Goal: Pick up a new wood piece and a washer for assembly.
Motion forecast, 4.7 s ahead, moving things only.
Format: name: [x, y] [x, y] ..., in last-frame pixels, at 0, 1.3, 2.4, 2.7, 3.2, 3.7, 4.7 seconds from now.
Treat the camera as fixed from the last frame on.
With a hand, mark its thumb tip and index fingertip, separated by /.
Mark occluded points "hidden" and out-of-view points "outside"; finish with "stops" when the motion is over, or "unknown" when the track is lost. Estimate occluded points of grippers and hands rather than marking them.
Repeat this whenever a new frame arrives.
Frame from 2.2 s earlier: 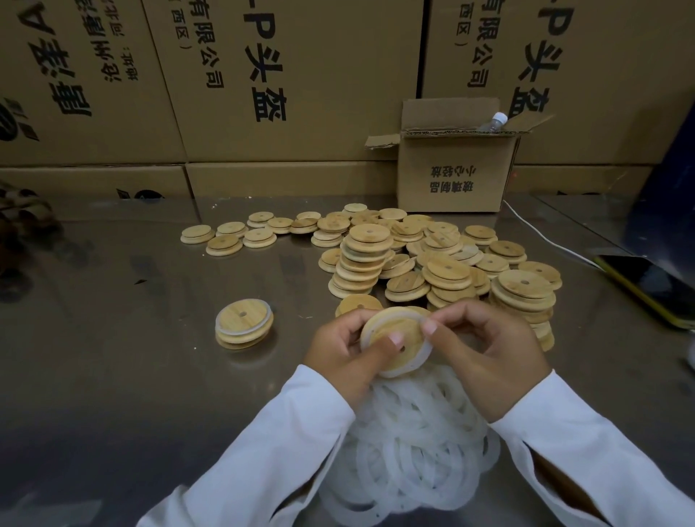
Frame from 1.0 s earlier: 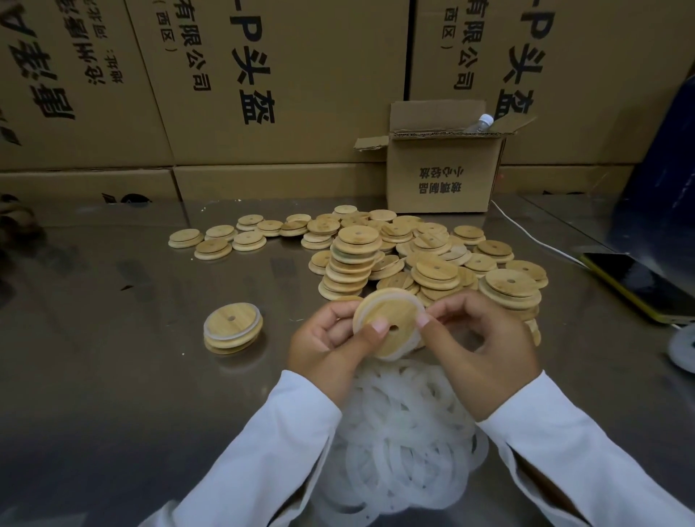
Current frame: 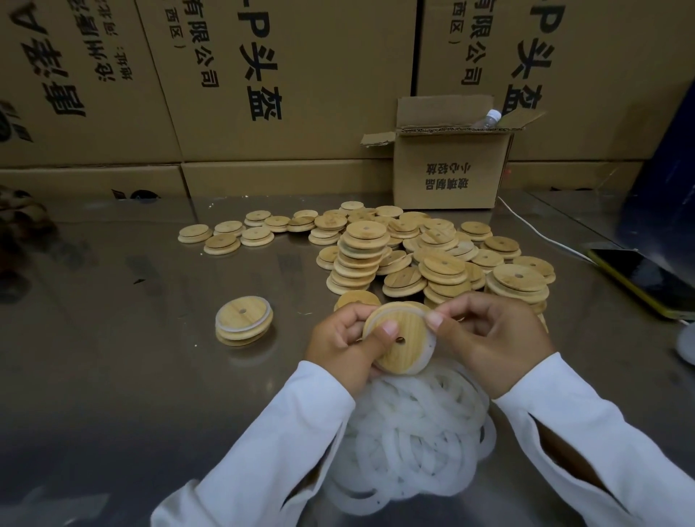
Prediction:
translucent white washer: [400, 339] [398, 330] [392, 334] [394, 333] [389, 328] [391, 331] [392, 336]
left hand: [394, 321]/[399, 317] [399, 330]/[393, 302] [391, 318]/[390, 300] [402, 318]/[393, 299] [393, 317]/[388, 296] [394, 317]/[387, 301] [383, 317]/[384, 303]
right hand: [423, 314]/[428, 323] [426, 313]/[424, 321] [418, 317]/[422, 324] [422, 311]/[425, 321] [415, 317]/[421, 323] [416, 320]/[421, 324] [418, 338]/[425, 328]

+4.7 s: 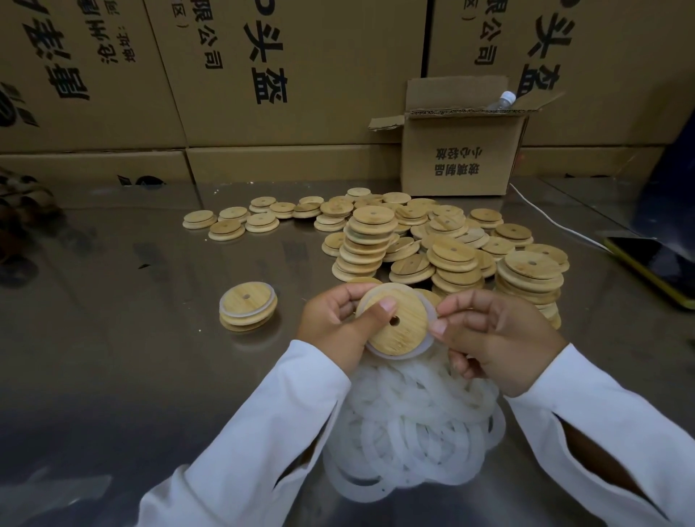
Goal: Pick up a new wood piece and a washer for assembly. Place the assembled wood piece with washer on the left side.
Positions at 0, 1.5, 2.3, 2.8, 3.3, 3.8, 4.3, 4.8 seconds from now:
round wooden lid: [395, 321] [245, 291] stops
translucent white washer: [399, 323] [244, 288] stops
round wooden lid: [429, 299] [418, 308] [421, 309] [400, 290] [372, 299] [374, 299] [365, 300] [420, 331]
left hand: [390, 303]/[391, 289] [230, 272]/[220, 285] [390, 306]/[401, 299] [374, 272]/[379, 284] [366, 277]/[369, 287] [369, 278]/[373, 286] [360, 277]/[367, 286] [421, 312]/[436, 299]
right hand: [426, 325]/[434, 315] [425, 318]/[418, 296] [406, 318]/[422, 302] [390, 313]/[408, 266] [422, 338]/[417, 334] [439, 360]/[436, 353] [436, 314]/[431, 312] [435, 294]/[437, 297]

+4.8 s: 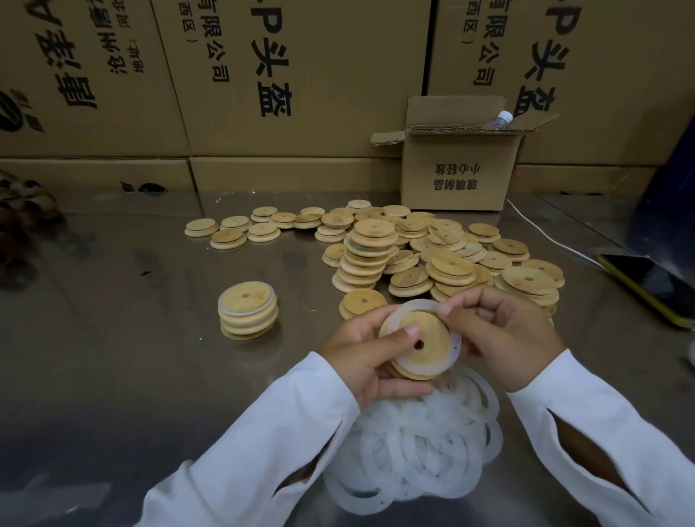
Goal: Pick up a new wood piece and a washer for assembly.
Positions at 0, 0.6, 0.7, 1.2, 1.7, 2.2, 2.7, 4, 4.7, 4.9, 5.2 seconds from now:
round wooden lid: [419, 343] [421, 338] [422, 336] [418, 331] [419, 331] [415, 330] [415, 331] [400, 332] [396, 324] [393, 324] [401, 323]
translucent white washer: [421, 338] [423, 336] [423, 334] [419, 329] [420, 329] [420, 324] [417, 325] [400, 329] [397, 322] [394, 322] [401, 321]
left hand: [421, 325]/[435, 312] [421, 338]/[442, 303] [419, 337]/[443, 304] [423, 331]/[434, 303] [412, 325]/[435, 305] [401, 310]/[423, 299] [404, 312]/[425, 300] [401, 318]/[400, 306] [392, 310]/[393, 301] [398, 309]/[390, 300] [406, 310]/[392, 301]
right hand: [434, 308]/[437, 311] [431, 301]/[438, 309] [430, 301]/[439, 309] [433, 301]/[437, 305] [436, 299]/[439, 305] [442, 295]/[442, 302] [435, 299]/[439, 304] [424, 313]/[428, 319] [423, 311]/[426, 316] [416, 320]/[419, 316] [425, 318]/[433, 329]

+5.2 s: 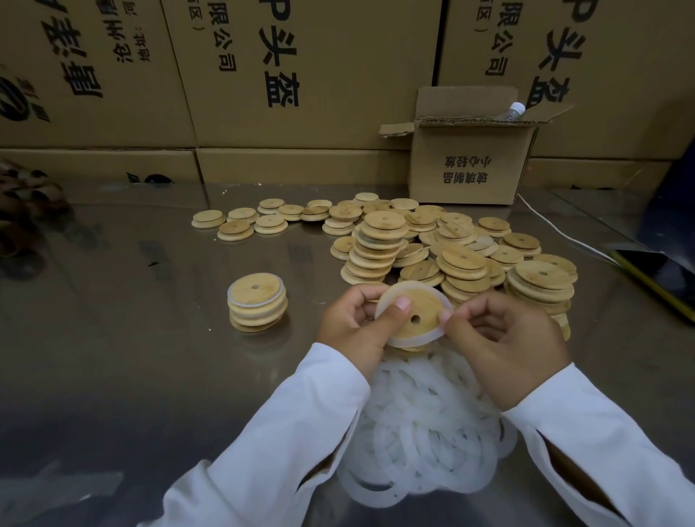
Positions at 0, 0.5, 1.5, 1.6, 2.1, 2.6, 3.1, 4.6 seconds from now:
left hand: [420, 303]/[404, 294] [431, 316]/[426, 312] [425, 305]/[417, 300] [426, 311]/[417, 302] [416, 315]/[412, 306] [416, 313]/[412, 306] [427, 323]/[415, 300] [408, 297]/[407, 291]
right hand: [439, 311]/[448, 323] [444, 303]/[444, 310] [435, 308]/[445, 304] [441, 305]/[450, 307] [446, 302]/[448, 310] [449, 300]/[449, 304] [445, 303]/[444, 307] [427, 319]/[433, 315]

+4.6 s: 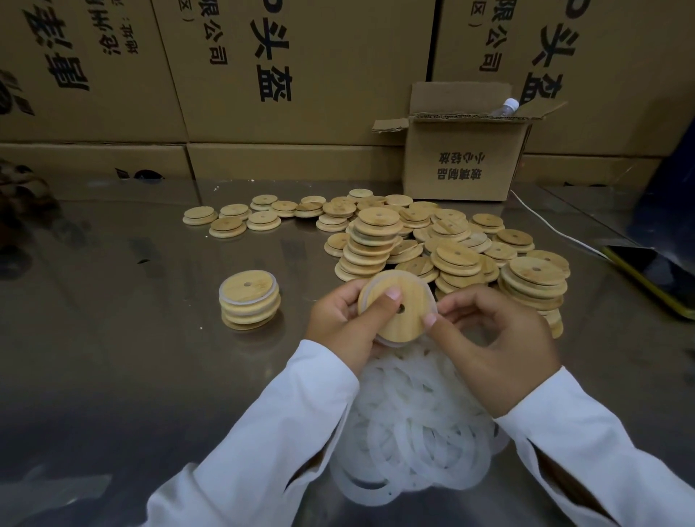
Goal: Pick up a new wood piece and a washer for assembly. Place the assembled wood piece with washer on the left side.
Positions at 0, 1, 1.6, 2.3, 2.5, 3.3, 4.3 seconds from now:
round wooden lid: [397, 309] [405, 317] [403, 321] [230, 258] [240, 274] [247, 280] [247, 280]
translucent white washer: [397, 309] [408, 317] [404, 322] [230, 257] [240, 272] [247, 278] [247, 278]
round wooden lid: [535, 274] [535, 274] [535, 274] [535, 274] [535, 274] [536, 275] [405, 314]
left hand: [403, 293]/[401, 288] [405, 301]/[402, 289] [403, 306]/[399, 295] [224, 238]/[199, 233] [229, 253]/[213, 260] [393, 315]/[398, 302] [391, 298]/[396, 292]
right hand: [421, 316]/[428, 311] [437, 304]/[441, 311] [432, 309]/[434, 313] [438, 299]/[431, 308] [438, 298]/[433, 308] [512, 277]/[532, 249] [396, 350]/[414, 258]

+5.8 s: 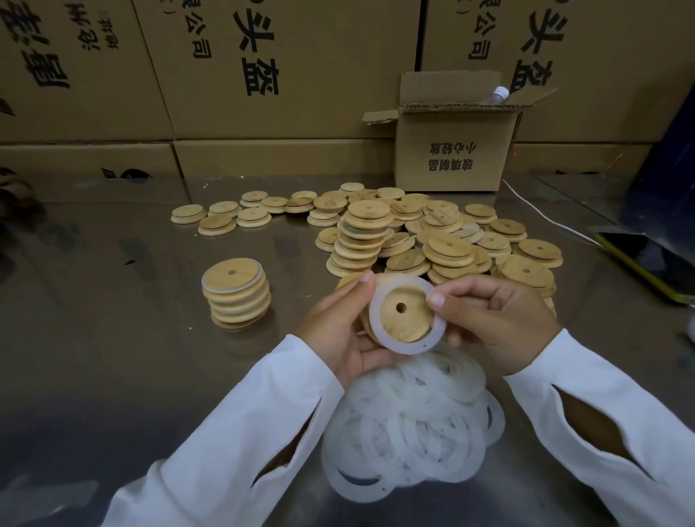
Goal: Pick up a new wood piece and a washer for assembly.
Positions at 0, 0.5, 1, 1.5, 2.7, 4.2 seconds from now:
round wooden lid: [399, 313] [413, 320] [415, 322] [420, 326] [411, 321] [405, 326]
translucent white washer: [407, 314] [413, 317] [416, 320] [420, 321] [413, 316] [401, 327]
left hand: [378, 277]/[402, 279] [407, 310]/[421, 286] [406, 314]/[426, 290] [411, 319]/[429, 297] [400, 313]/[417, 295] [412, 317]/[410, 299]
right hand: [434, 305]/[421, 301] [436, 294]/[434, 298] [430, 286]/[435, 299] [433, 284]/[437, 291] [432, 287]/[434, 295] [417, 300]/[420, 302]

